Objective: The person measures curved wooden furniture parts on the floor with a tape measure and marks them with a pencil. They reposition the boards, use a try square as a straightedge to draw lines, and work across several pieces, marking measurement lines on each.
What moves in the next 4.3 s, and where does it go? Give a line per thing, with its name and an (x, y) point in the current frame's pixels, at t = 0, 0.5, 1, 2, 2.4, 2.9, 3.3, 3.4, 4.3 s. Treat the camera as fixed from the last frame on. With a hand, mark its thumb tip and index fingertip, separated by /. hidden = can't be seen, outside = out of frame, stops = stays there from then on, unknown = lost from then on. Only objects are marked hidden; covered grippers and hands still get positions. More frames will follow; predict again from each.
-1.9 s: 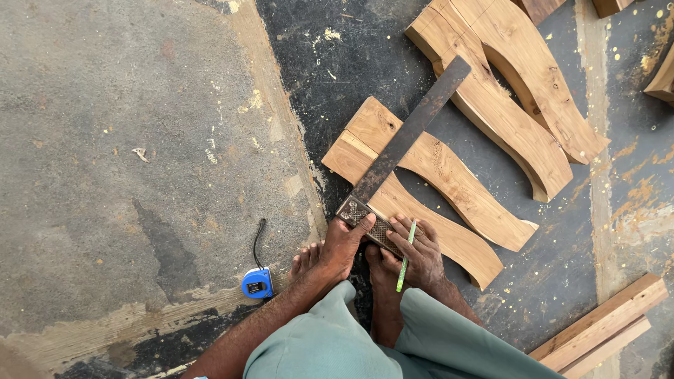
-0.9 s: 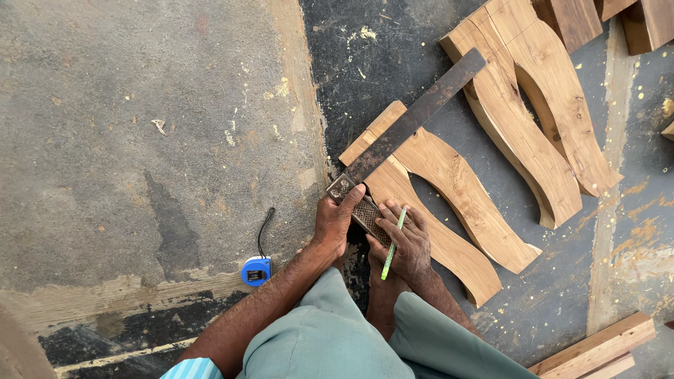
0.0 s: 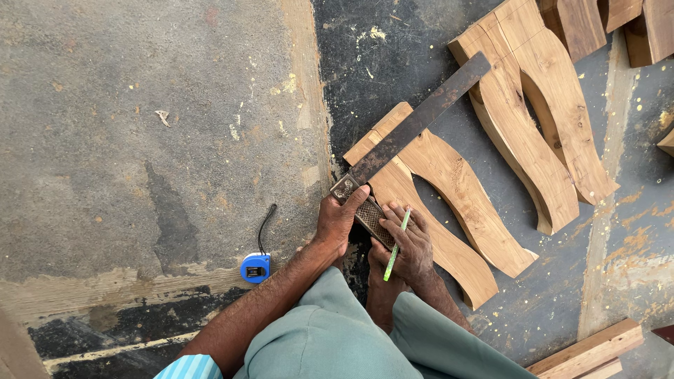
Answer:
green pencil: (397, 244) (398, 244) (399, 243) (400, 243) (400, 243) (400, 242) (401, 242) (401, 242) (390, 140)
right hand: (373, 241)/(382, 221) (374, 240)/(383, 221) (374, 239)/(385, 220) (374, 239)/(385, 220) (374, 239)/(385, 219) (374, 239)/(385, 219) (373, 240)/(385, 219) (373, 240)/(386, 219) (368, 159)/(370, 150)

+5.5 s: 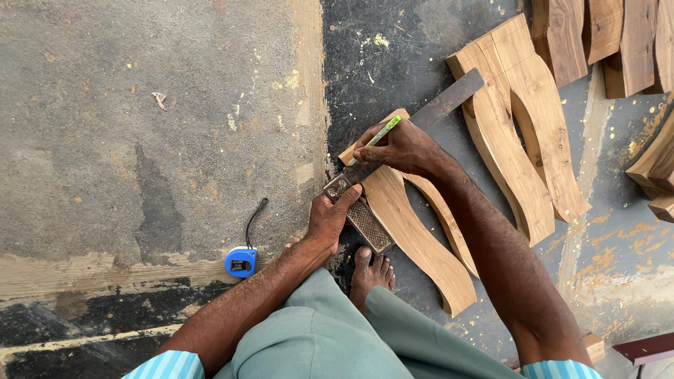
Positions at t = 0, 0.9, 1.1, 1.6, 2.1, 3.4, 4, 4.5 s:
metal try square: (386, 145) (390, 171) (399, 178) (394, 175) stops
green pencil: (375, 140) (398, 265) (406, 272) (402, 271) (402, 271) (423, 273) (419, 274) (404, 273)
left hand: (357, 191)/(356, 192) (362, 211)/(362, 212) (368, 222)/(367, 222) (365, 216)/(365, 216) stops
right hand: (360, 153)/(361, 150) (367, 279)/(391, 240) (380, 279)/(398, 252) (378, 274)/(394, 249) (377, 273)/(392, 253) (402, 267)/(413, 253) (398, 267)/(408, 252) (376, 275)/(393, 255)

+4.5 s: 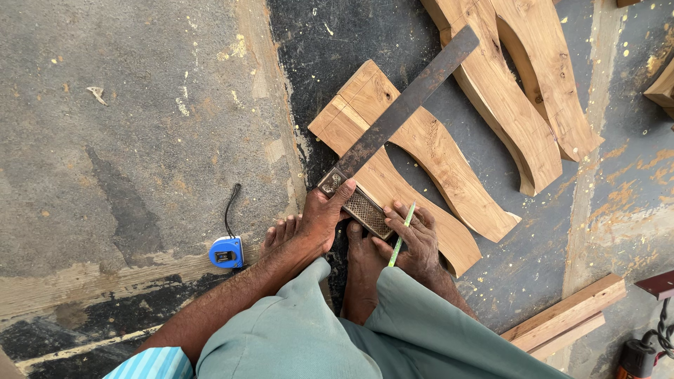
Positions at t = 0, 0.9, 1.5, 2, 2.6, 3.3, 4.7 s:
green pencil: (402, 236) (405, 234) (395, 224) (395, 226) (394, 226) (443, 194) (408, 63)
right hand: (374, 241)/(388, 219) (377, 241)/(391, 219) (371, 240)/(386, 202) (370, 234)/(383, 205) (370, 233)/(382, 205) (420, 190)/(412, 174) (392, 81)/(398, 88)

